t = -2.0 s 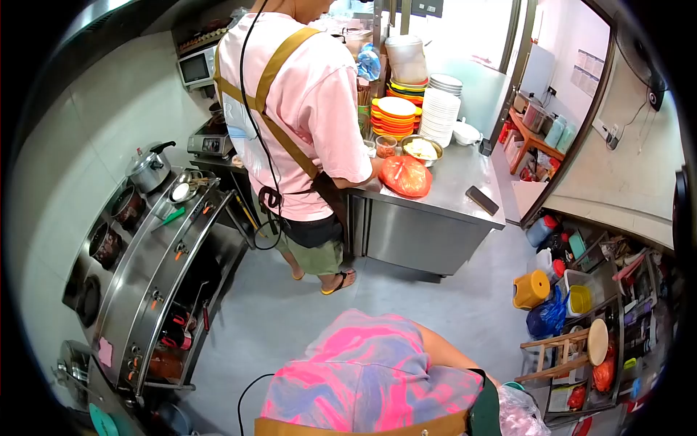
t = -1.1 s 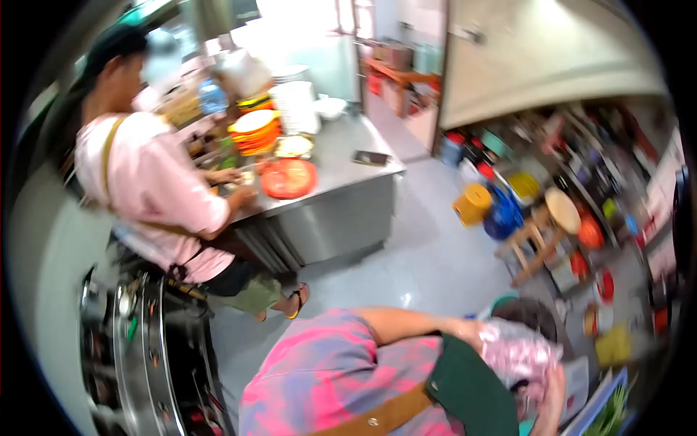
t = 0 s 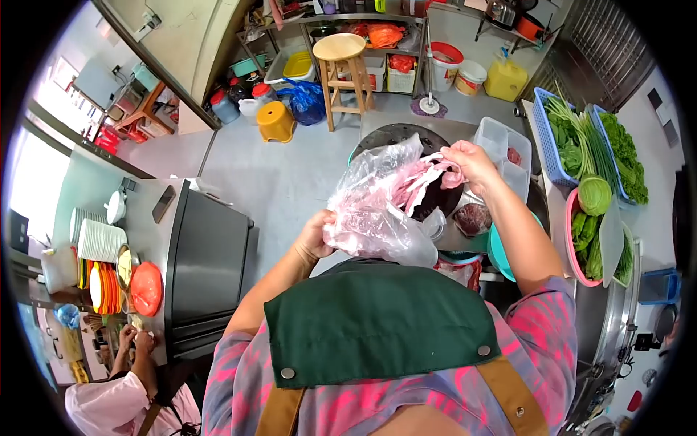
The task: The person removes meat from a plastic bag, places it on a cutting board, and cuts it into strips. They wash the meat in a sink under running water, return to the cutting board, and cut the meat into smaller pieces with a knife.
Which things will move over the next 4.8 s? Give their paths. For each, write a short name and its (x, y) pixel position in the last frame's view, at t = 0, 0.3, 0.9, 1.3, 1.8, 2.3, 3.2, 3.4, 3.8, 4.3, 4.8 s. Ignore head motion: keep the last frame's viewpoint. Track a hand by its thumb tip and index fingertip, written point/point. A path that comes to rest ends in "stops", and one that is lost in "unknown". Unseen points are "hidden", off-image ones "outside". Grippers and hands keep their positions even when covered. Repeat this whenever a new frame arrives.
clear plastic bag of meat: (376, 213) (375, 213) (416, 163) (435, 148) (389, 136) (410, 122) (381, 148) (365, 169) (353, 184) (354, 196) (353, 192)
long strips of raw meat: (423, 181) (416, 184) (416, 175) (415, 170) (415, 164) (417, 169) (419, 177) stops
black-handled cleaver: (410, 203) (410, 203) (410, 203) (410, 203) (410, 203) (410, 203) (438, 215) (440, 205) (427, 203) (385, 196) (405, 178)
left hand: (331, 216)/(351, 217) (329, 213)/(351, 214) (395, 132)/(403, 142) (434, 126)/(421, 123) (379, 120)/(366, 108) (408, 103)/(389, 84) (382, 141)/(363, 118) (364, 158)/(344, 142) (345, 186)/(331, 175) (349, 190)/(329, 185) (346, 187)/(345, 191)
right hand: (442, 148)/(448, 154) (434, 146)/(439, 153) (431, 164)/(433, 157) (417, 152)/(424, 139) (434, 159)/(434, 155) (438, 161)/(441, 158) (438, 242)/(440, 229) (437, 235)/(441, 222) (423, 228)/(428, 216) (388, 220)/(393, 206) (403, 212)/(410, 199)

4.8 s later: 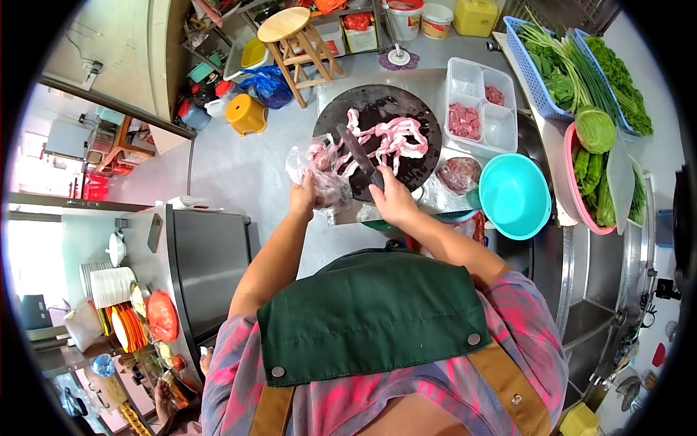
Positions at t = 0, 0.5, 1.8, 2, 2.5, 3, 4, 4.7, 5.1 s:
clear plastic bag of meat: (320, 174) (309, 180) (315, 186) (315, 188) (317, 184) (331, 191) (328, 195) (333, 194) (301, 202)
black-handled cleaver: (358, 154) (366, 143) (337, 207) (365, 182) (346, 187) (342, 181) (362, 187) (333, 169) (361, 182)
left hand: (310, 172)/(313, 174) (295, 188)/(298, 185) (307, 180)/(315, 180) (303, 187)/(316, 180) (316, 183)/(316, 178) (327, 188)/(326, 181) (327, 198)/(325, 187) (335, 200)/(326, 187) (291, 196)/(300, 180)
right hand: (371, 188)/(377, 170) (381, 169)/(388, 155) (367, 230)/(362, 210) (386, 211)/(389, 195) (365, 208)/(373, 201) (367, 204)/(374, 198) (386, 207)/(394, 198) (358, 190)/(364, 179) (388, 199)/(394, 188)

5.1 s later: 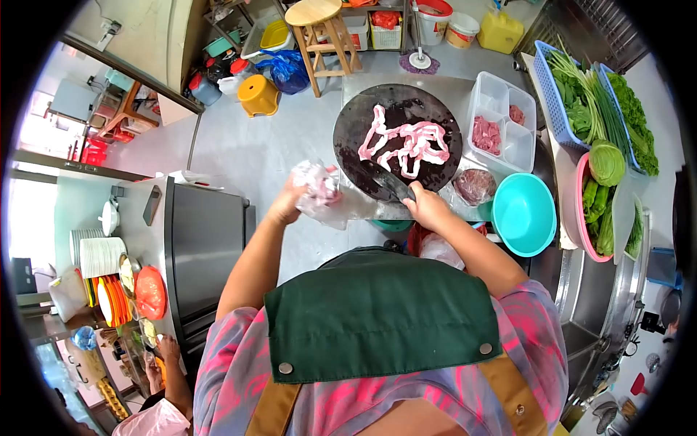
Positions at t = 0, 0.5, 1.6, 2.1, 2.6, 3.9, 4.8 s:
clear plastic bag of meat: (320, 192) (274, 176) (308, 201) (357, 193) (364, 184) (275, 279) (248, 400)
black-handled cleaver: (386, 180) (412, 129) (390, 131) (390, 131) (390, 131) hidden hidden
left hand: (313, 185)/(320, 169) (254, 163)/(276, 146) (277, 197)/(304, 184) (332, 178)/(328, 175) (318, 174)/(313, 173) (310, 304)/(309, 294) (251, 411)/(251, 408)
right hand: (407, 201)/(414, 190) (426, 157)/(435, 146) (350, 163)/(346, 149) (375, 176)/(375, 171) (422, 143)/(418, 137) (252, 257)/(237, 250) (281, 393)/(284, 391)

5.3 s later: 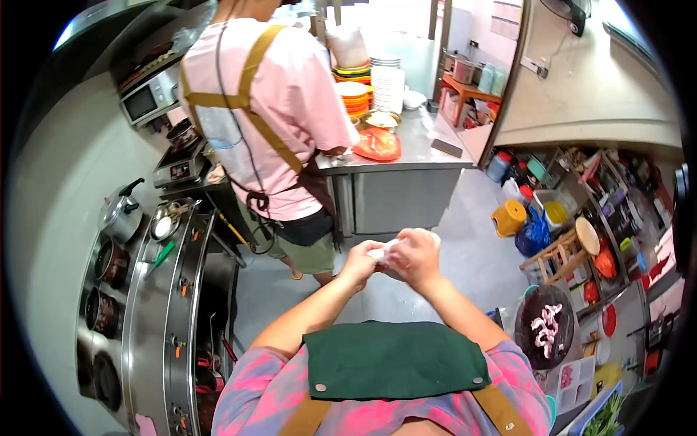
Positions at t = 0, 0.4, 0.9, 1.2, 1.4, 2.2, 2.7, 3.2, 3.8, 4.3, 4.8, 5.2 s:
clear plastic bag of meat: (390, 257) (388, 264) (278, 289) (216, 292) (201, 289) (229, 268) (236, 259) (246, 264) (253, 261) (265, 260) (261, 229) (273, 212)
stainless steel fridge door: hidden hidden (251, 208) (251, 208) (251, 208) (251, 208) (251, 208) (251, 208) (251, 208) (251, 208) (251, 208) (283, 210)
left hand: (387, 250)/(389, 249) (382, 257)/(382, 253) (281, 286)/(286, 287) (217, 291)/(223, 292) (208, 291)/(207, 288) (222, 263)/(221, 261) (236, 250)/(238, 247) (246, 208)/(245, 205) (262, 225)/(268, 209) (269, 226)/(281, 214) (294, 196)/(296, 194) (330, 187)/(328, 184)
right hand: (390, 259)/(395, 251) (389, 263)/(392, 259) (285, 281)/(283, 276) (226, 293)/(226, 291) (206, 292)/(208, 290) (229, 246)/(234, 240) (230, 263)/(238, 254) (246, 257)/(250, 260) (252, 254)/(255, 259) (267, 252)/(265, 259) (279, 155)/(277, 149) (302, 154)/(305, 147)

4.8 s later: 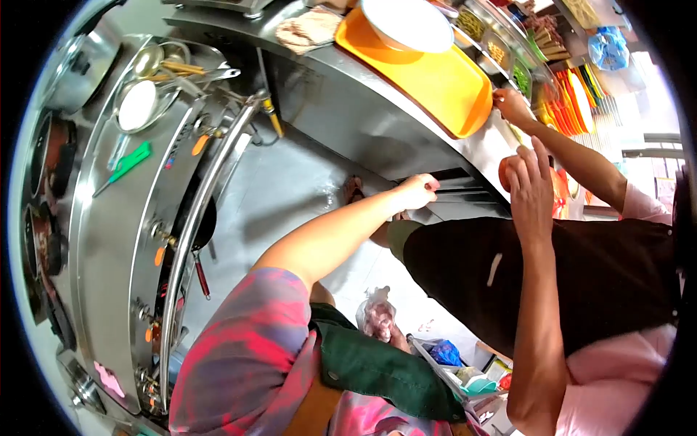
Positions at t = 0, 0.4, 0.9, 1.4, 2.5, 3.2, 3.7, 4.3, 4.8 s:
clear plastic bag of meat: (377, 316) (416, 299) (387, 334) (366, 185) hidden hidden hidden hidden hidden
stainless steel fridge door: (354, 131) (379, 141) (320, 189) (292, 196) (278, 161) (370, 132) stops
left hand: (435, 198)/(437, 188) (473, 197)/(469, 180) (373, 308)/(373, 291) (313, 320)/(320, 312) (319, 224)/(268, 190) (372, 264)/(369, 238) (415, 365)/(427, 353) (427, 381)/(430, 372) (433, 338)/(433, 330)
right hand: (508, 179)/(513, 155) (535, 232)/(543, 207) (390, 322)/(387, 319) (365, 189)/(378, 189) (358, 187)/(361, 180) (378, 362)/(379, 359) (374, 412)/(374, 410) outside outside

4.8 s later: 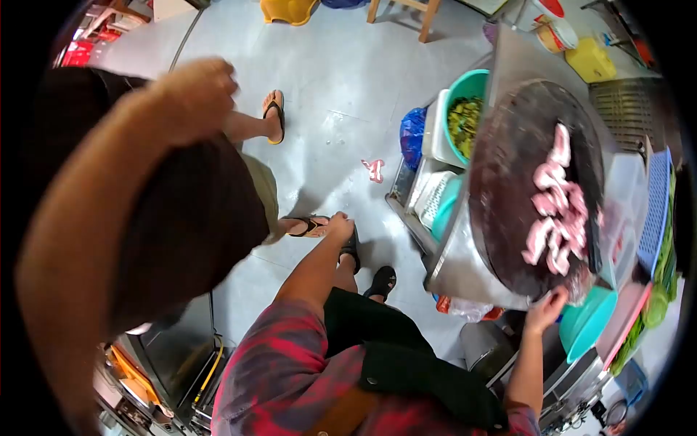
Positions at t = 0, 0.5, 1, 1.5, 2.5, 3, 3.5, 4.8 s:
small scrap of raw meat: (374, 170) (374, 170) (375, 169) (315, 254) outside (518, 424) (513, 424) (520, 425)
left hand: (352, 221)/(342, 217) (375, 186)/(369, 179) (384, 182)/(377, 177) (321, 252)/(314, 250) outside (521, 426)/(522, 424) (517, 426)/(521, 422) (528, 422)/(524, 424)
right hand: (551, 293)/(555, 287) (549, 300)/(567, 292) (545, 287)/(557, 280) (552, 283)/(556, 276) outside outside (509, 429)/(510, 426) (502, 422)/(503, 418)

